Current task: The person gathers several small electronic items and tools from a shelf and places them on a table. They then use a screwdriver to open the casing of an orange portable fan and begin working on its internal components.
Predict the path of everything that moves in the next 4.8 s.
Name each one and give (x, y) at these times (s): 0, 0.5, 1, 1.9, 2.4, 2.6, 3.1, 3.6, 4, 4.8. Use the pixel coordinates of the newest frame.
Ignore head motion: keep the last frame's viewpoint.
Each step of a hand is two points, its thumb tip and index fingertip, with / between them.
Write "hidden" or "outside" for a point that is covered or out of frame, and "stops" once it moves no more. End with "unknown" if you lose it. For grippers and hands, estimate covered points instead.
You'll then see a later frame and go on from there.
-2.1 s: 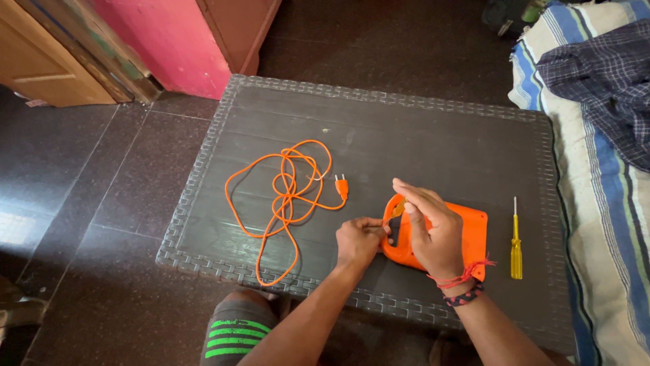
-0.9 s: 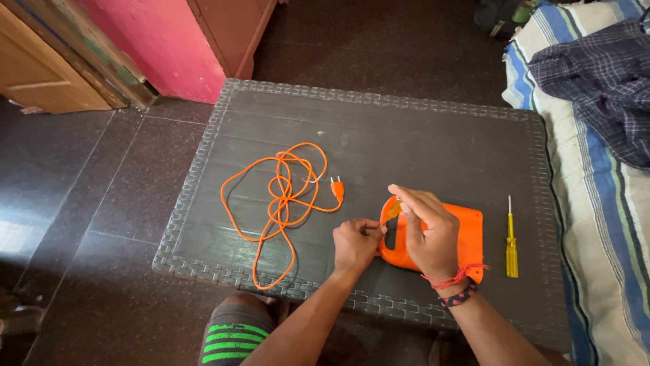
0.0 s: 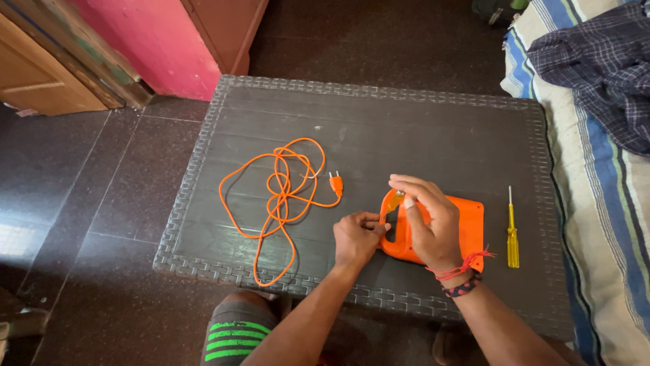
amber-handled screwdriver: (393, 203) (405, 201) (419, 202) (430, 198) (449, 218) (452, 223) (439, 225) (455, 213) (477, 211) (451, 202)
left hand: (389, 224)/(381, 220) (383, 223)/(380, 215) (379, 220)/(379, 221) (353, 191)/(354, 190) (283, 164)/(284, 164) (284, 159)/(287, 159) (328, 177)/(333, 169) (404, 165)/(407, 165) (446, 159)/(449, 155) (337, 220)/(328, 206)
right hand: (409, 197)/(396, 183) (420, 190)/(416, 180) (443, 184)/(432, 183) (424, 193)/(418, 199) (473, 181)/(449, 192) (473, 185)/(450, 195) (466, 189)/(445, 201) (487, 184)/(466, 194) (508, 184)/(488, 192) (481, 178)/(465, 186)

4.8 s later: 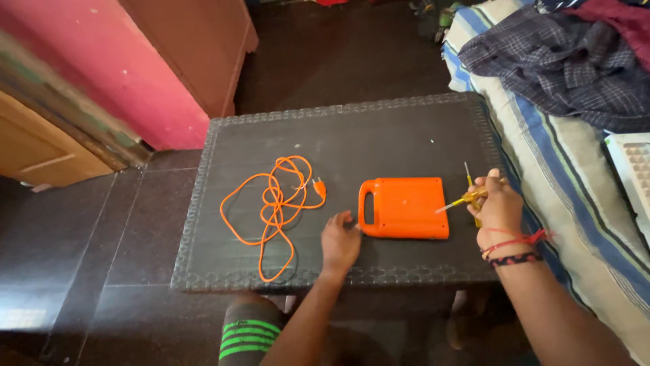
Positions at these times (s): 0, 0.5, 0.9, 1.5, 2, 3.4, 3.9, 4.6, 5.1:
orange portable fan: (403, 207) (410, 213) (409, 215) (402, 234) (399, 238) (404, 237) stops
amber-handled screwdriver: (467, 197) (442, 211) (448, 209) (421, 199) (398, 201) (369, 206) (378, 199) (374, 202) (371, 204)
left hand: (358, 225)/(348, 213) (369, 220)/(358, 214) (368, 226)/(353, 203) (363, 225)/(365, 211) (361, 227)/(365, 213) (366, 224)/(369, 213) (377, 225)/(370, 220) stops
right hand: (493, 171)/(478, 181) (470, 185)/(453, 196) (475, 181)/(459, 193) (435, 183)/(423, 188) (399, 200)/(401, 188) (370, 203)/(358, 180) (371, 200)/(371, 183) (369, 198)/(360, 185) (377, 204)/(362, 185)

